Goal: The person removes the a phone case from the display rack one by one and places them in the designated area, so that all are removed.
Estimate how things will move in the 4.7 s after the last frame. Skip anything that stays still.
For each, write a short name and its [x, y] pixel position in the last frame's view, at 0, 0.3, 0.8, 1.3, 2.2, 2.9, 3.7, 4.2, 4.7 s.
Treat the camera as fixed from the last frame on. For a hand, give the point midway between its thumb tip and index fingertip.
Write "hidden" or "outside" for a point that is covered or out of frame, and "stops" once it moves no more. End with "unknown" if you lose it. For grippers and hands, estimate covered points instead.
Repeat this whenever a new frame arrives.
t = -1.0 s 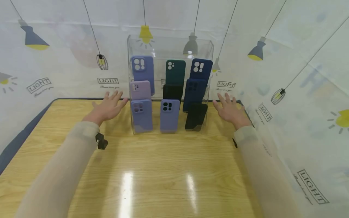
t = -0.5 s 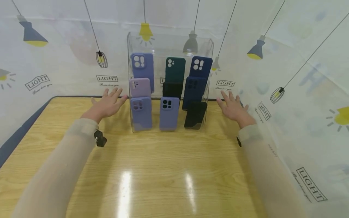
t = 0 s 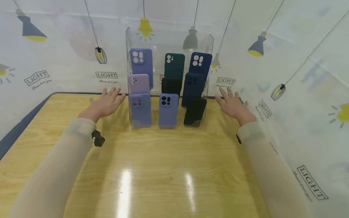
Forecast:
left hand: [126, 92] [129, 91] [133, 96] [137, 109] [135, 106] [134, 106] [136, 105] [138, 109] [138, 111]
right hand: [215, 92] [218, 93] [212, 99] [203, 107] [203, 109] [202, 111] [203, 109] [206, 96] [202, 103]

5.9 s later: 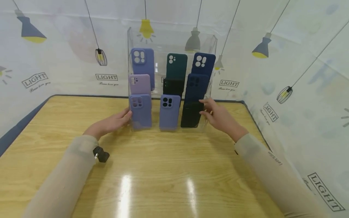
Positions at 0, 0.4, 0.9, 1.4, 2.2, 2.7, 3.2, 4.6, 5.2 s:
black phone case: [192, 115] [194, 104] [185, 105] [164, 122] [134, 153] [132, 158] stops
right hand: [199, 107] [203, 97] [195, 97] [174, 109] [143, 136] [143, 142] [147, 137] [176, 99] [176, 103]

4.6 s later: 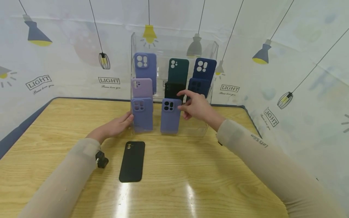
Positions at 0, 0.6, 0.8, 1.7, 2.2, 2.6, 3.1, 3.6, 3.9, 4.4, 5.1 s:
purple phone case: [171, 116] [171, 116] [171, 116] [170, 118] [169, 118] [170, 117] [170, 111] [167, 115] [162, 123] [158, 143] [154, 155]
right hand: [177, 102] [177, 107] [177, 107] [174, 109] [176, 104] [175, 105] [176, 100] [172, 102] [169, 108] [165, 126] [162, 136]

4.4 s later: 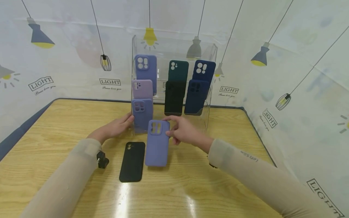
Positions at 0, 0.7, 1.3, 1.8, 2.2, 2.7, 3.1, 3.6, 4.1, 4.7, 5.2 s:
purple phone case: [158, 143] [154, 155] [154, 158] stops
right hand: [165, 126] [162, 137] [161, 139] [161, 140] [161, 142] [161, 142] [163, 134] [156, 113] [152, 103] [150, 105] [150, 107]

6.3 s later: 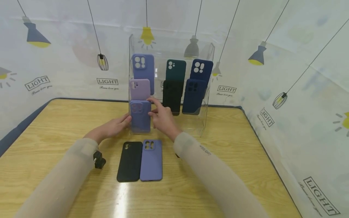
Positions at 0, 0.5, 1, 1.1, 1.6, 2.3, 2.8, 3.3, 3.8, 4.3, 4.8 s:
periwinkle phone case: [140, 116] [149, 109] [158, 117] [161, 119] [172, 130] [176, 152] [173, 158] [173, 160] stops
right hand: [149, 106] [162, 99] [173, 107] [176, 109] [185, 118] [185, 135] [182, 140] [179, 142] [180, 144] stops

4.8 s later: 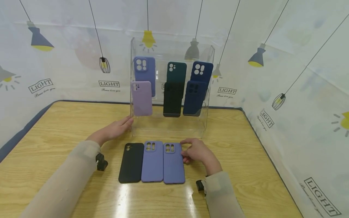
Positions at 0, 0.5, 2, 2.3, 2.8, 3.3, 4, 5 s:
navy blue phone case: [195, 98] [195, 98] [195, 98] [195, 98] [195, 98] [195, 99] [195, 100] [203, 90]
right hand: [181, 146] [181, 147] [199, 92] [201, 88] [200, 89] [199, 92] [201, 92] [213, 82]

